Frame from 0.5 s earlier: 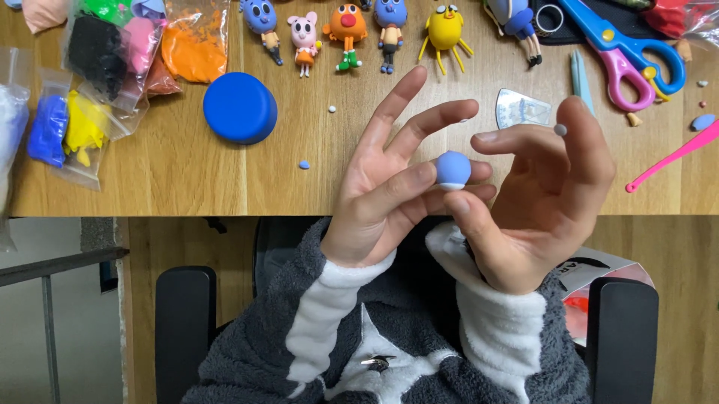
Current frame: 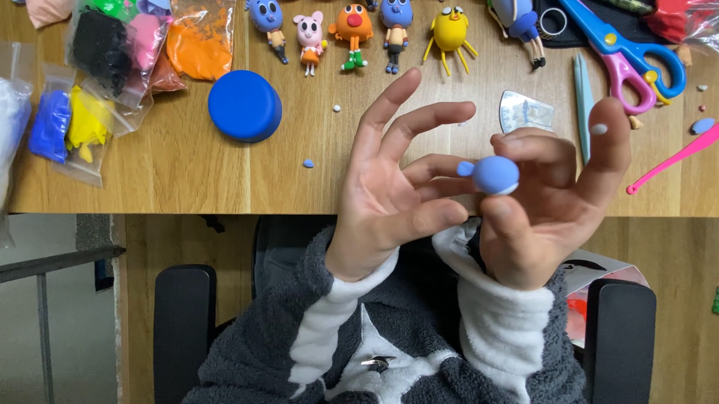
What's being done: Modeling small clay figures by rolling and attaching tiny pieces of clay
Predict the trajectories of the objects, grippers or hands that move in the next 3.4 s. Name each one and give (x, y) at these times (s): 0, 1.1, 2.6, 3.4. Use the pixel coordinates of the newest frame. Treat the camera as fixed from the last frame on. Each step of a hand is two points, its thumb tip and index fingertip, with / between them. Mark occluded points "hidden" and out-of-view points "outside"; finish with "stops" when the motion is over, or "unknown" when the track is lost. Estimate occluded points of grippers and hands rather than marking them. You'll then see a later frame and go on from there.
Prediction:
light blue clay figure body with white base: (495, 175) (476, 171) (444, 132) (169, 159)
tiny white clay piece: (599, 129) (599, 159) (458, 101) (171, 120)
left hand: (459, 215)/(412, 79) (451, 171)/(439, 86) (429, 129)/(428, 69) (141, 167)/(134, 110)
right hand: (494, 203)/(610, 113) (477, 195)/(615, 136) outside (434, 118)/(435, 84)

